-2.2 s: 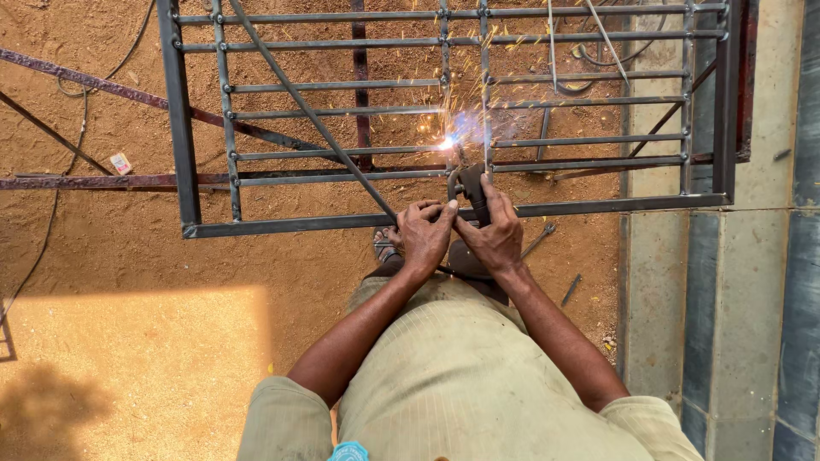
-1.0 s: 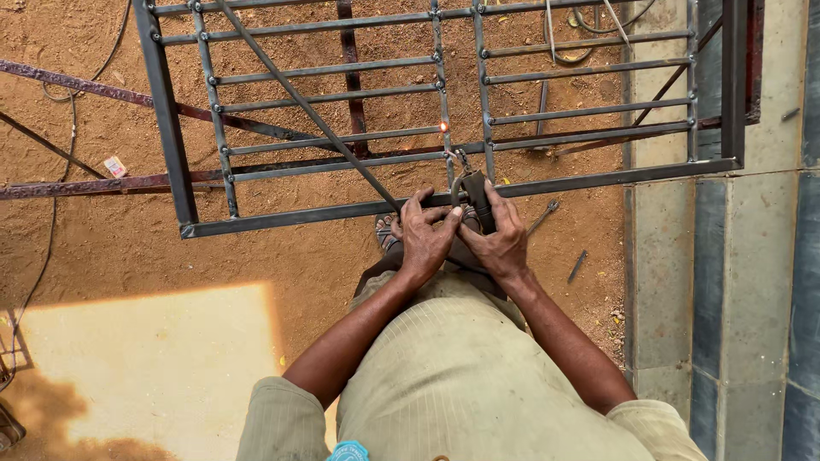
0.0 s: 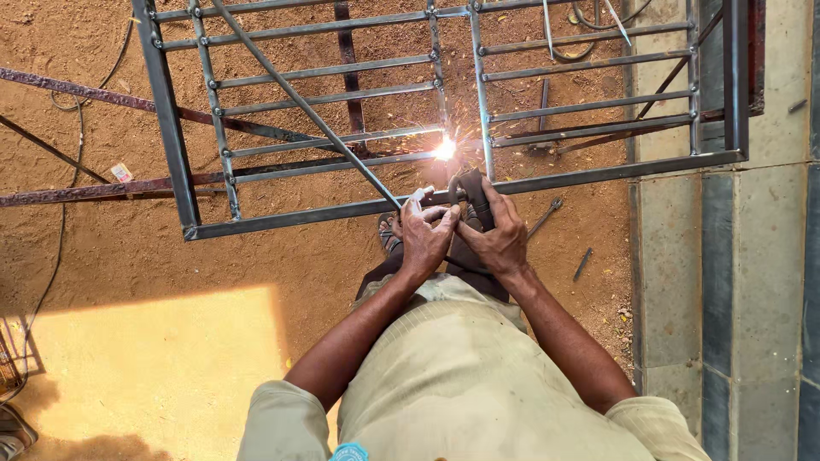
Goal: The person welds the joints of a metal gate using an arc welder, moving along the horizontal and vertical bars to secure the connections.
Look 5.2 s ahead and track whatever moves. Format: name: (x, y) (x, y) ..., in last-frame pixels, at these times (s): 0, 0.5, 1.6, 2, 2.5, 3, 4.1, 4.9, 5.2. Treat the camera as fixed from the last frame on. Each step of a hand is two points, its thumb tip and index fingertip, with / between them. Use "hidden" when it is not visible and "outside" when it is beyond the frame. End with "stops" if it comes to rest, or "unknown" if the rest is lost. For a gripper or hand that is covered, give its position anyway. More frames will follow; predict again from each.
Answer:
black welding electrode holder: (471, 195) (475, 201) (496, 194) (495, 194) (493, 196) (493, 198) (571, 194) (507, 213) (504, 215)
thick black welding cable: (314, 117) (314, 117) (314, 117) (314, 117) (314, 117) (314, 117) (288, 124) (319, 132) (323, 135)
left hand: (458, 211)/(450, 210) (461, 211)/(443, 204) (477, 207)/(468, 212) (477, 209)/(471, 212) (475, 210)/(468, 213) (475, 212)/(471, 215) (388, 214)/(373, 207) (326, 205)/(319, 211) (326, 207)/(320, 213)
right hand: (455, 223)/(486, 176) (460, 218)/(495, 178) (478, 218)/(516, 181) (475, 220)/(514, 183) (473, 221)/(513, 184) (474, 224)/(512, 186) (557, 211)/(580, 183) (500, 237)/(510, 203) (498, 238)/(507, 204)

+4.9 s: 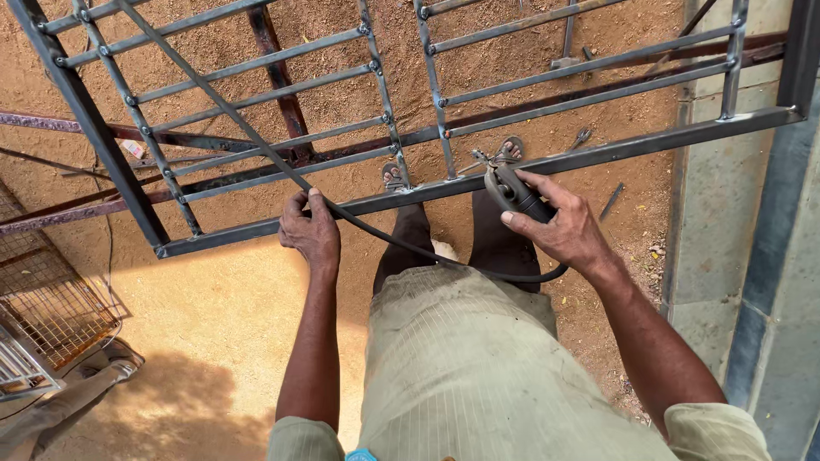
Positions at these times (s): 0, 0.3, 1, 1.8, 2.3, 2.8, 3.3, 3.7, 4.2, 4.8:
black welding electrode holder: (515, 191) (512, 194) (503, 201) (499, 207) (513, 168) (498, 179) (504, 187) stops
thick black welding cable: (261, 143) (268, 144) (268, 157) (269, 160) (243, 187) (344, 223) (422, 239) (441, 217) stops
left hand: (315, 192)/(311, 198) (315, 195)/(311, 200) (478, 234)/(483, 238) (480, 231)/(492, 235) (489, 243)/(498, 241) (526, 217)/(520, 210) (505, 207)/(527, 198) (491, 207)/(522, 196) stops
right hand: (507, 222)/(520, 176) (504, 224)/(517, 177) (493, 237)/(510, 178) (492, 239)/(499, 183) (508, 201)/(520, 155) (501, 205)/(500, 158) (513, 205)/(503, 168) (506, 207)/(498, 169) stops

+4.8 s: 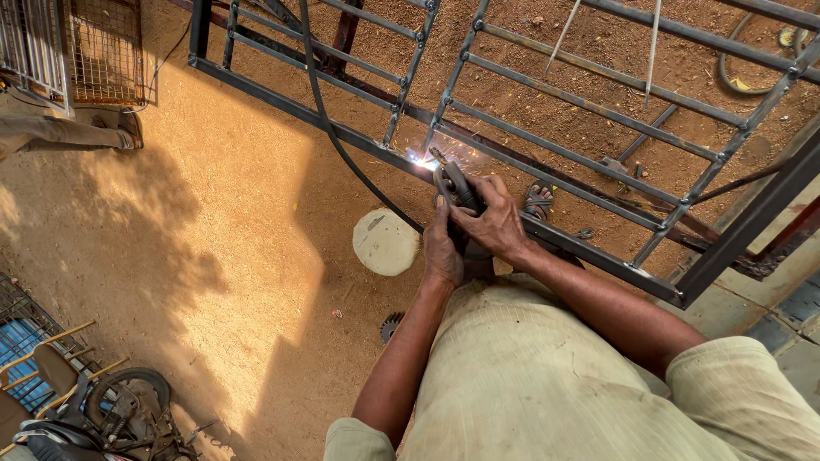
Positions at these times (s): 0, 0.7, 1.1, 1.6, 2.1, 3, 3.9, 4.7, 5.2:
black welding electrode holder: (456, 188) (455, 186) (454, 190) (453, 190) (454, 189) (457, 188) (443, 175) stops
left hand: (438, 200)/(469, 212) (435, 201)/(466, 212) (435, 202)/(465, 214) (433, 204)/(462, 214) (433, 205)/(461, 213) (438, 203)/(467, 214) (429, 195)/(451, 196) (430, 196)/(455, 198) (429, 197)/(456, 201)
right hand: (452, 210)/(468, 175) (449, 210)/(467, 173) (448, 212)/(467, 173) (447, 213)/(466, 175) (448, 213)/(466, 174) (450, 209)/(469, 170) (432, 200)/(457, 161) stops

